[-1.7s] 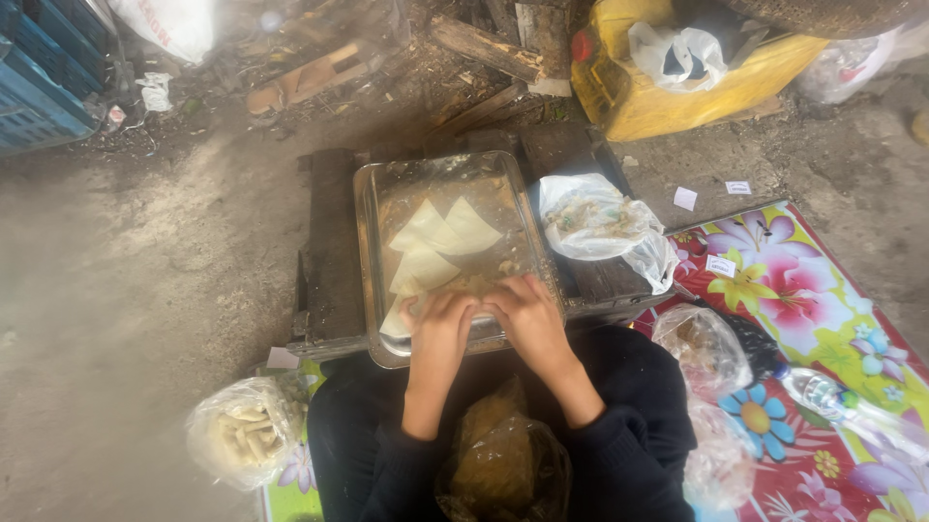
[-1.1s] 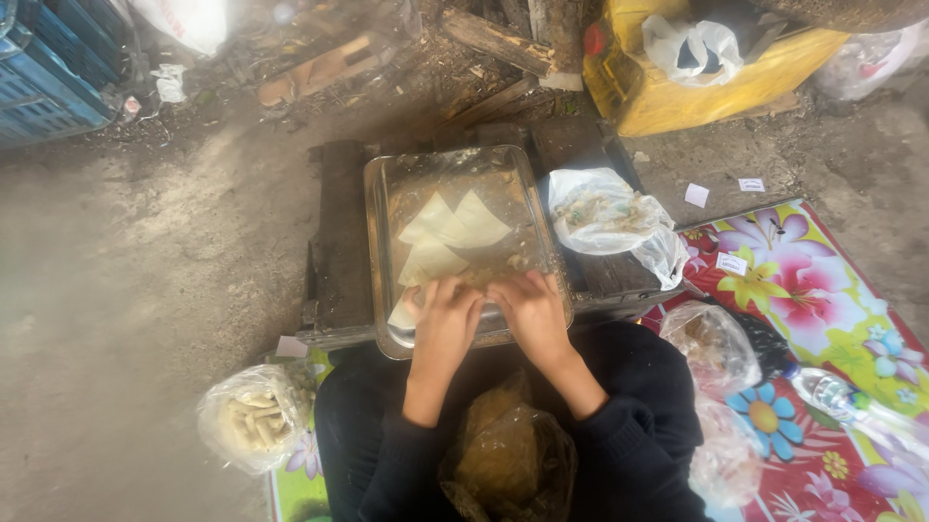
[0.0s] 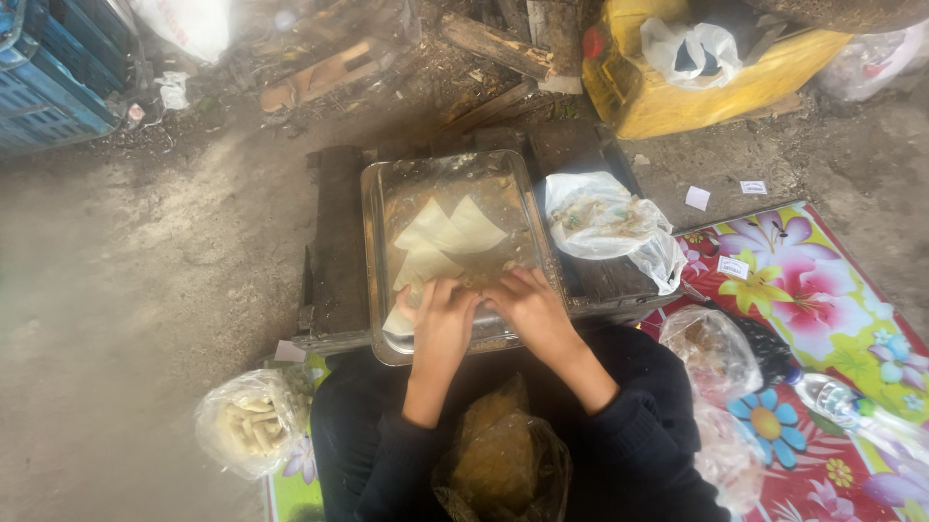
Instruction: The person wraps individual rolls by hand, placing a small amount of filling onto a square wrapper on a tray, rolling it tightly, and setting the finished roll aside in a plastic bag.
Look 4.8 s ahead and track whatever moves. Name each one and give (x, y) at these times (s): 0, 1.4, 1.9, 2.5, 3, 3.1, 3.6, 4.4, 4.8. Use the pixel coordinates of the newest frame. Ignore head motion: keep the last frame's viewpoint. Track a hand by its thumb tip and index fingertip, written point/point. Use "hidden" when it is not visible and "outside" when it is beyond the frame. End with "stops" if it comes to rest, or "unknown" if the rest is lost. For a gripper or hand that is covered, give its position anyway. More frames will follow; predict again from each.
small rolled pastry wrapper: (480, 300) (480, 283) (480, 272) (420, 292) hidden hidden hidden hidden hidden
pale triangular pastry wrapper: (399, 315) (399, 315) (399, 315) (399, 315) (399, 315) (399, 315) (427, 319) (492, 305) (492, 305)
clear plastic bag with pinkish contents: (727, 458) (727, 458) (727, 458) (727, 458) (727, 458) (727, 458) (727, 458) (737, 468) (741, 471)
left hand: (476, 299)/(476, 297) (476, 297)/(477, 282) (482, 293)/(480, 276) (412, 307)/(408, 298) (249, 391)/(234, 384) (280, 355)/(272, 345) (414, 327)/(412, 314) (461, 323)/(464, 311) (443, 318)/(449, 304)
right hand: (490, 305)/(486, 289) (496, 288)/(484, 283) (499, 266)/(499, 247) (579, 268)/(578, 251) (574, 270)/(570, 253) (575, 270)/(570, 254) (616, 258)/(615, 243) (736, 357)/(746, 357) (678, 385)/(679, 374)

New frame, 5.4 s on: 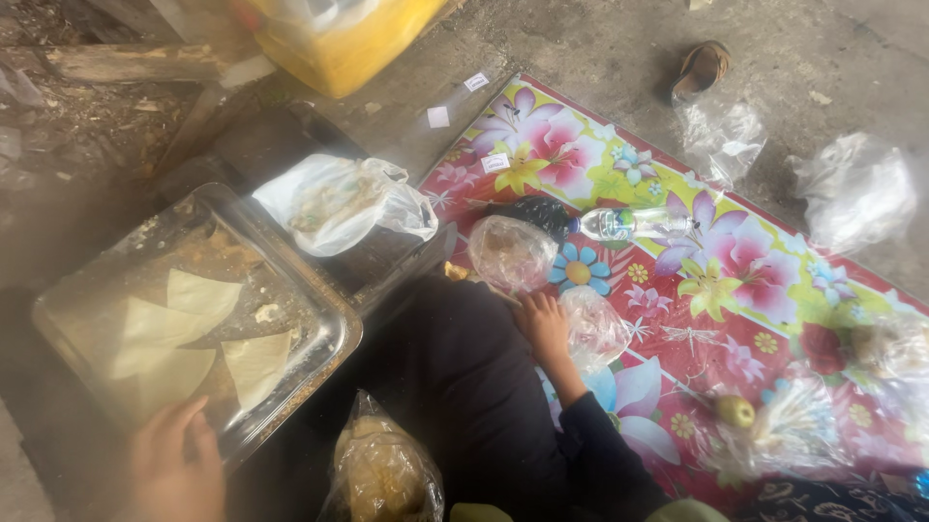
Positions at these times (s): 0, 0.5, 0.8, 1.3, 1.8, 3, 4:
pale triangular pastry wrapper: (257, 364) (257, 364) (257, 364) (257, 364) (257, 364) (257, 364) (240, 355)
small spoon: hidden hidden hidden (513, 256) hidden (265, 351) (357, 276)
left hand: (199, 417)/(201, 407) (191, 428)/(193, 417) (187, 434)/(187, 421) (187, 433)/(186, 421) (263, 424)/(245, 402) (234, 391)/(226, 389) (252, 384)/(232, 364)
right hand: (517, 310)/(520, 296) (517, 299)/(518, 291) (507, 294)/(501, 285) (524, 258)/(525, 255) (497, 244)/(496, 237) (313, 348)/(296, 346) (397, 285)/(384, 284)

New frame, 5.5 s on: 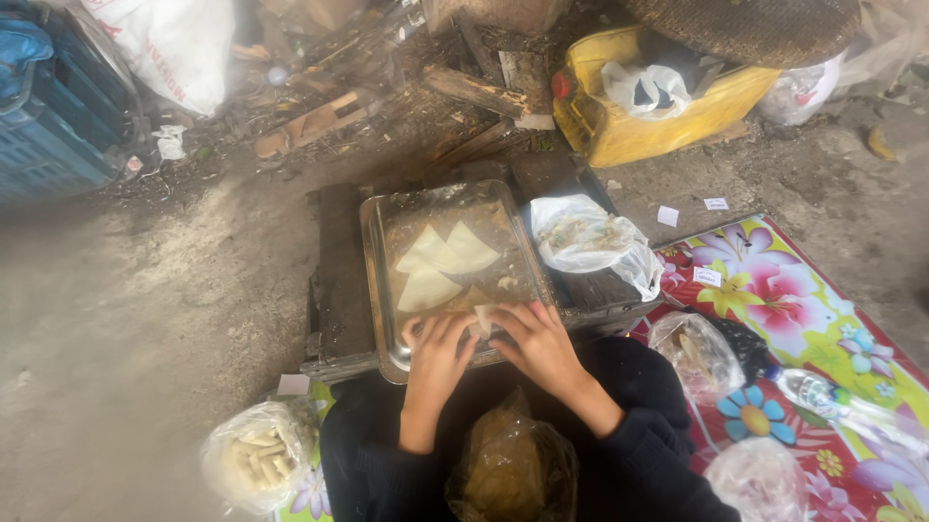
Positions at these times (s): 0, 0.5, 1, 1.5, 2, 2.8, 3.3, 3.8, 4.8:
pale triangular pastry wrapper: (483, 320) (480, 316) (477, 321) (473, 311) (472, 308) (467, 304) (462, 301) (466, 287) (470, 325)
left hand: (476, 336)/(474, 323) (468, 317)/(465, 311) (470, 320)/(471, 318) (468, 313)/(467, 312) (468, 313)/(468, 307) (465, 313)/(466, 299) (463, 310)/(462, 293) (465, 305)/(463, 283) (456, 334)/(465, 330)
right hand: (494, 345)/(493, 315) (489, 311)/(494, 308) (479, 318)/(484, 315) (478, 314)/(480, 306) (485, 307)/(478, 304) (482, 305)/(471, 298) (480, 304)/(470, 296) (480, 292)/(472, 283) (505, 345)/(472, 335)

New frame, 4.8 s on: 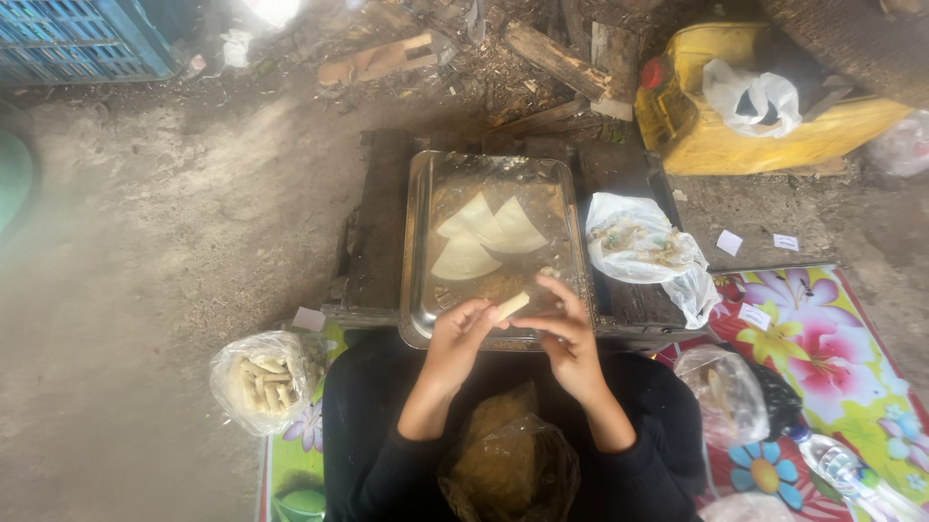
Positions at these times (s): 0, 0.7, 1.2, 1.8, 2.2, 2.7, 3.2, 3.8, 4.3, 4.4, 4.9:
pale triangular pastry wrapper: (509, 307) (528, 319) (543, 337) (559, 360) (495, 338) (253, 379) hidden hidden hidden hidden hidden
pale triangular pastry wrapper: (463, 260) (463, 260) (463, 260) (463, 260) (463, 260) (463, 260) (463, 260) (463, 260) (474, 265) (475, 265) (525, 303)
small spoon: (718, 389) (718, 389) (718, 389) (718, 389) (718, 389) (718, 389) (718, 389) (718, 389) (734, 405) (739, 398) (738, 390)
left hand: (499, 314)/(507, 312) (504, 323)/(513, 319) (519, 340)/(523, 330) (536, 354)/(542, 366) (467, 335)/(473, 337) (248, 372)/(248, 378) (281, 330)/(280, 335) (459, 312)/(454, 288) (463, 289)/(463, 288) (464, 285)/(463, 287) (510, 338)/(511, 324)
right hand: (543, 337)/(514, 319) (549, 335)/(512, 324) (542, 353)/(564, 315) (540, 370)/(562, 345) (594, 316)/(588, 301) (700, 296)/(702, 280) (723, 424)/(725, 410) (727, 426)/(741, 429) (736, 422)/(740, 424) (747, 425)/(748, 421) (744, 406)/(742, 398)

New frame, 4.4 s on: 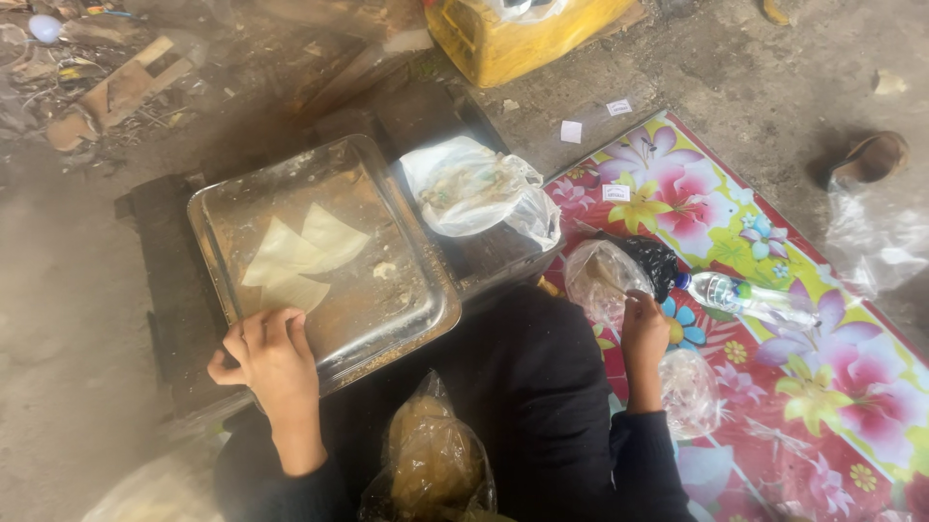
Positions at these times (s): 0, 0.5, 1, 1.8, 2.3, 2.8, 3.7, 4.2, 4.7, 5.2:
pale triangular pastry wrapper: (293, 294) (355, 312) (337, 320) (354, 319) (337, 317) (345, 312) (355, 308) (350, 305) (358, 305) (352, 299)
small spoon: (611, 281) (605, 276) (600, 273) (547, 280) (354, 323) (343, 320) (586, 287) hidden hidden hidden
left hand: (297, 318)/(296, 321) (361, 351)/(354, 338) (339, 354)/(335, 339) (341, 359)/(323, 343) (326, 347)/(310, 324) (333, 346)/(317, 321) (353, 342)/(343, 319) (355, 337)/(346, 324) (346, 315)/(344, 312) (346, 309)/(344, 304)
right hand: (628, 300)/(629, 295) (618, 286)/(614, 279) (610, 283)/(603, 275) (587, 305)/(582, 300) (417, 331)/(394, 322) (417, 333)/(390, 320) (592, 296)/(592, 280) (381, 337)/(374, 306) (360, 309)/(361, 301) (357, 302)/(350, 299)

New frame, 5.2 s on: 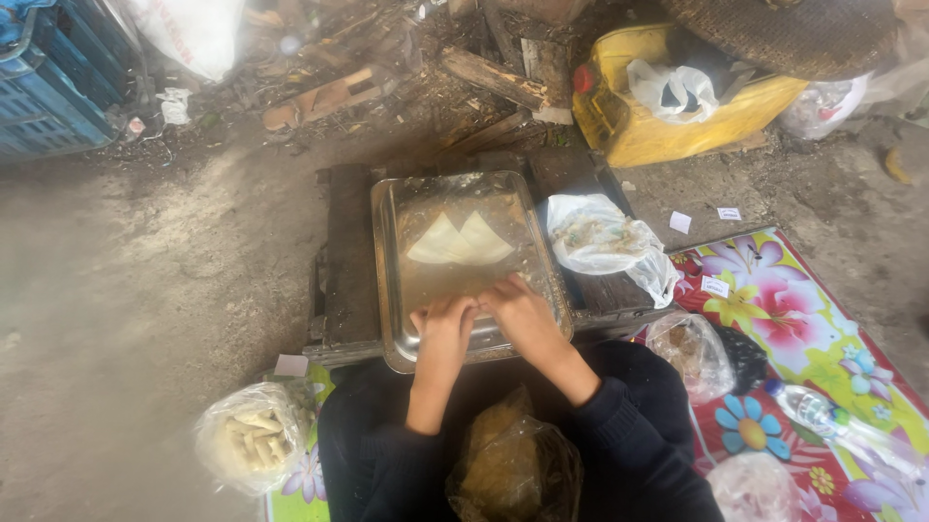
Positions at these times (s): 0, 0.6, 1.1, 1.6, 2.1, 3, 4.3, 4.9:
pale triangular pastry wrapper: (480, 304) (468, 306) (469, 307) (469, 303) (467, 300) (461, 287) (487, 294) (323, 362)
left hand: (476, 311)/(475, 306) (466, 308)/(463, 305) (460, 312)/(464, 308) (461, 308)/(464, 307) (464, 307)/(464, 303) (461, 303)/(460, 287) (476, 309)/(479, 295) (320, 371)/(319, 369)
right hand: (490, 308)/(485, 303) (474, 304)/(474, 300) (482, 308)/(475, 300) (481, 307)/(475, 299) (481, 304)/(473, 299) (478, 295)/(469, 287) (510, 334)/(483, 300) (613, 280)/(610, 272)

